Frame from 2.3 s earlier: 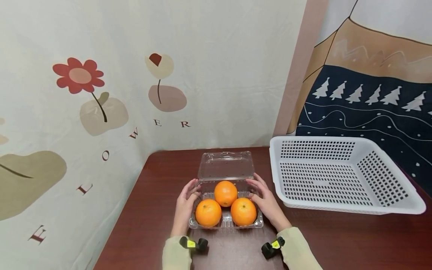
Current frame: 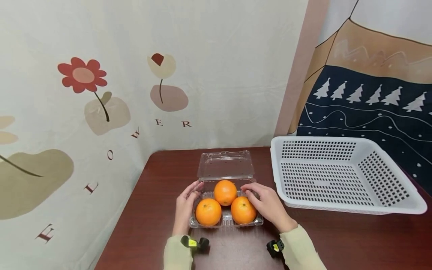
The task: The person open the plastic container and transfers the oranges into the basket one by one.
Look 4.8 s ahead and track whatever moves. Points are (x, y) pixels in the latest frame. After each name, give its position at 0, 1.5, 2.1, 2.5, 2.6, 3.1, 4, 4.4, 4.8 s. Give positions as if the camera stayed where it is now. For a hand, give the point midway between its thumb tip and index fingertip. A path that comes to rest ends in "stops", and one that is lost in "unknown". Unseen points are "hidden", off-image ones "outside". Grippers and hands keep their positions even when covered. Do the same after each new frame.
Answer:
orange: (244, 210) (242, 212) (241, 210) (241, 210) (241, 210) (242, 206) (243, 198) (247, 192) (246, 190)
right hand: (238, 192) (229, 209) (229, 210) (228, 209) (228, 209) (229, 202) (231, 194) (236, 188) (236, 188)

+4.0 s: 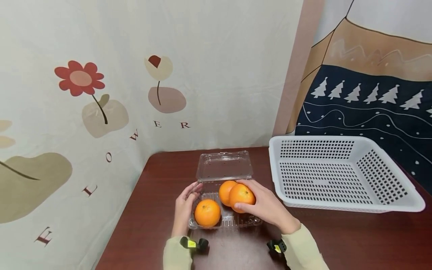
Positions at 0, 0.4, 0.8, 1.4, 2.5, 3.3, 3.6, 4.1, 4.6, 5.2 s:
orange: (242, 198) (245, 192) (245, 191) (246, 191) (258, 183) (262, 181) (263, 179) (267, 173) (276, 171) (279, 165)
right hand: (230, 194) (235, 188) (234, 188) (236, 188) (248, 179) (250, 179) (250, 179) (254, 174) (263, 173) (268, 168)

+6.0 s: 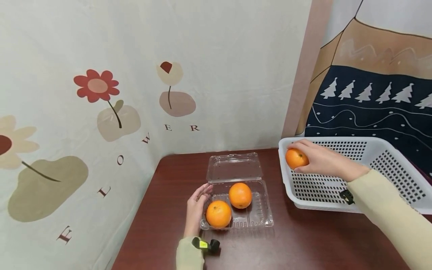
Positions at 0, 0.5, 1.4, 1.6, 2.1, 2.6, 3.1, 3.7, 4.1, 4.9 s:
orange: (297, 158) (303, 157) (313, 157) (315, 157) (321, 157) (325, 159) (330, 162) (334, 165) stops
right hand: (286, 160) (291, 157) (303, 155) (305, 154) (310, 154) (314, 155) (320, 158) (325, 160) stops

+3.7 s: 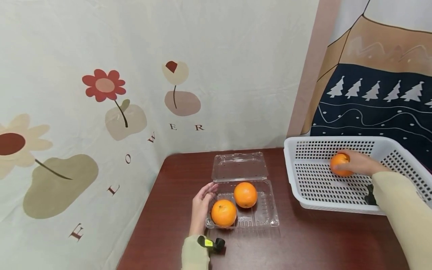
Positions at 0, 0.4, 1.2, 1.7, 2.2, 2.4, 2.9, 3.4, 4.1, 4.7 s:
right hand: (331, 160) (331, 160) (333, 159) (333, 155) (326, 145) (320, 143) (307, 148) (296, 152) (283, 157) (271, 165)

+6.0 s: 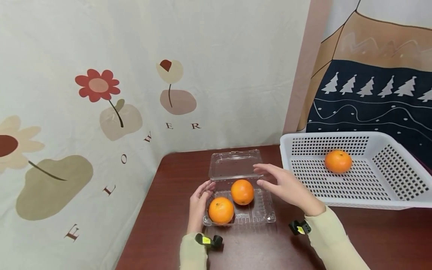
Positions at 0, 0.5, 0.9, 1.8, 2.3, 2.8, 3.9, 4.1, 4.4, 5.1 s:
right hand: (250, 177) (248, 176) (246, 177) (238, 189) (233, 196) stops

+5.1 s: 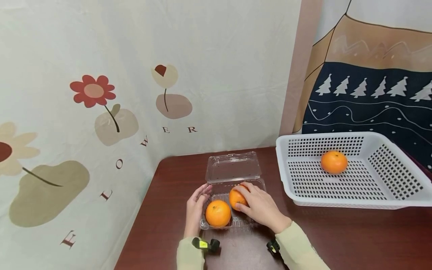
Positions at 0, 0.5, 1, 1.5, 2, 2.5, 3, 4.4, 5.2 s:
orange: (240, 198) (240, 198) (240, 198) (239, 197) (239, 193) (240, 190) (243, 186) (257, 176) (263, 174)
right hand: (228, 198) (231, 201) (231, 201) (230, 199) (230, 194) (231, 190) (235, 187) (249, 177) (255, 175)

